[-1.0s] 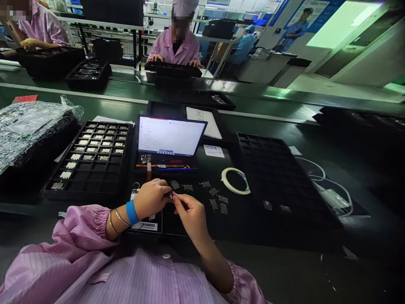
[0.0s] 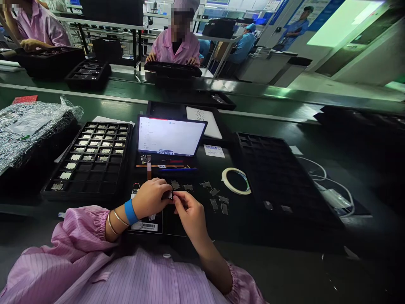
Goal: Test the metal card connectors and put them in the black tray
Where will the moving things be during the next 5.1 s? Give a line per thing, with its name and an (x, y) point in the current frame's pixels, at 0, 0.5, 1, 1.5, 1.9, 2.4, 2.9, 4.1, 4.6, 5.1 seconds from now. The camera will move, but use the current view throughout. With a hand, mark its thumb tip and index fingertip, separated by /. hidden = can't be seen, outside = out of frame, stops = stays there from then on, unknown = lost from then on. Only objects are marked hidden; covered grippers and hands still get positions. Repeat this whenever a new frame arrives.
metal card connector: (170, 195) (170, 195) (171, 196) (170, 196) hidden hidden hidden (175, 214) (175, 209) (172, 208)
small black test card: hidden hidden hidden hidden hidden hidden hidden hidden (199, 199) (189, 200)
left hand: (171, 199)/(172, 193) (171, 200)/(172, 193) (171, 199)/(172, 193) (171, 199)/(172, 193) (170, 199)/(172, 193) (153, 215)/(156, 200) (152, 214)/(156, 199) (175, 215)/(181, 208) (177, 209)/(176, 183) unknown
right hand: (175, 196)/(171, 195) (175, 195)/(171, 194) (175, 196)/(171, 194) (175, 196)/(171, 195) (169, 191)/(171, 199) (169, 202)/(162, 198) (170, 200)/(161, 199) (176, 208)/(179, 217) (199, 196)/(198, 201) (190, 199)/(191, 201)

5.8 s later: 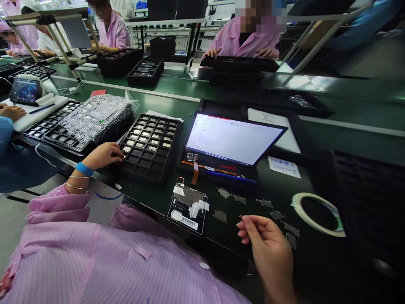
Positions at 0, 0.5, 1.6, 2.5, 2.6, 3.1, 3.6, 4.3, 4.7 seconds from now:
metal card connector: (122, 156) hidden (213, 221) (211, 218) (216, 221) (215, 228) (211, 226) (211, 213) (212, 220)
small black test card: (241, 217) (242, 219) (241, 221) (241, 227) (240, 230) (230, 238) (227, 228) (223, 215) (224, 221)
left hand: (123, 159)/(124, 159) (125, 158)/(125, 158) (211, 223)/(201, 215) (212, 218)/(210, 214) (215, 222)/(214, 219) (214, 227)/(213, 218) (210, 224)/(209, 218) (208, 210)/(201, 210) (210, 218)/(205, 215)
right hand: (244, 216)/(244, 219) (244, 217)/(243, 220) (243, 221)/(244, 224) (244, 226)/(243, 227) (243, 228)/(242, 233) (232, 237)/(236, 249) (239, 159)/(241, 164) (226, 212)/(229, 219) (225, 219)/(229, 226)

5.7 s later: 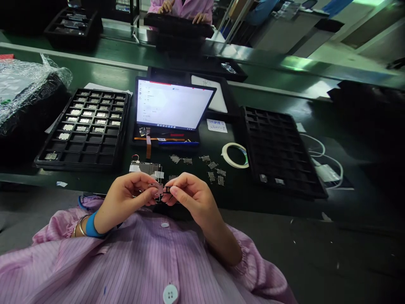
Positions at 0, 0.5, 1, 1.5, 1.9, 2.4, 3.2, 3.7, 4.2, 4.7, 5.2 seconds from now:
metal card connector: (159, 193) (161, 199) (166, 168) (166, 168) (166, 167) (165, 168) (167, 168) (170, 167) stops
left hand: (159, 190)/(159, 187) (163, 200)/(161, 199) (154, 178)/(159, 169) (154, 178)/(159, 169) (154, 178)/(159, 168) (154, 178)/(159, 168) (159, 178)/(163, 166) (167, 171)/(168, 170) (167, 171)/(169, 171) (168, 171)/(171, 168) (168, 170)/(171, 168)
right hand: (169, 187)/(169, 190) (160, 201)/(164, 196) (169, 165)/(171, 166) (169, 164)/(170, 166) (168, 164)/(170, 166) (167, 164)/(170, 166) (170, 164)/(170, 165) (173, 166)/(174, 162) (174, 165)/(176, 164) (179, 171)/(173, 167) (178, 171)/(172, 167)

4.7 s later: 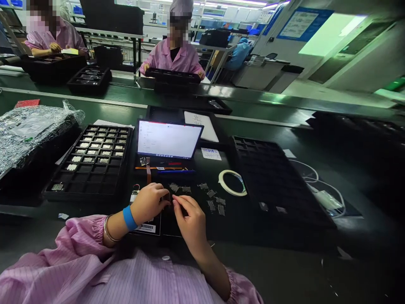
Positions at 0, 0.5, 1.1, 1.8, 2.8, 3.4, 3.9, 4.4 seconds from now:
left hand: (166, 200)/(170, 197) (167, 199)/(169, 197) (167, 199)/(170, 197) (166, 200)/(170, 196) (166, 201)/(170, 196) (166, 201)/(171, 195) (165, 201)/(171, 193) (153, 216)/(155, 200)
right hand: (177, 200)/(171, 196) (176, 201)/(169, 196) (173, 201)/(167, 201) (175, 202)/(170, 198) (174, 201)/(169, 196) (174, 201)/(170, 195) (173, 200)/(170, 194) (172, 204)/(162, 197)

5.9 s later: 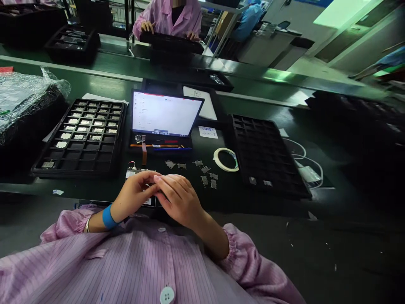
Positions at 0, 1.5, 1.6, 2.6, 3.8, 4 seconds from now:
metal card connector: (61, 144) (61, 144) (61, 144) (61, 136) (149, 192) (151, 196)
small black test card: hidden (195, 178) (193, 176) (192, 176) (163, 196) (162, 199)
left hand: (162, 186)/(163, 177) (138, 158)/(138, 150) (102, 145)/(102, 138) (69, 137)/(69, 139) (154, 191)/(151, 190) (155, 194)/(151, 192)
right hand: (161, 191)/(155, 178) (196, 177)/(196, 178) (194, 176)/(195, 177) (192, 176)/(193, 177) (165, 194)/(168, 202) (165, 196)/(168, 203)

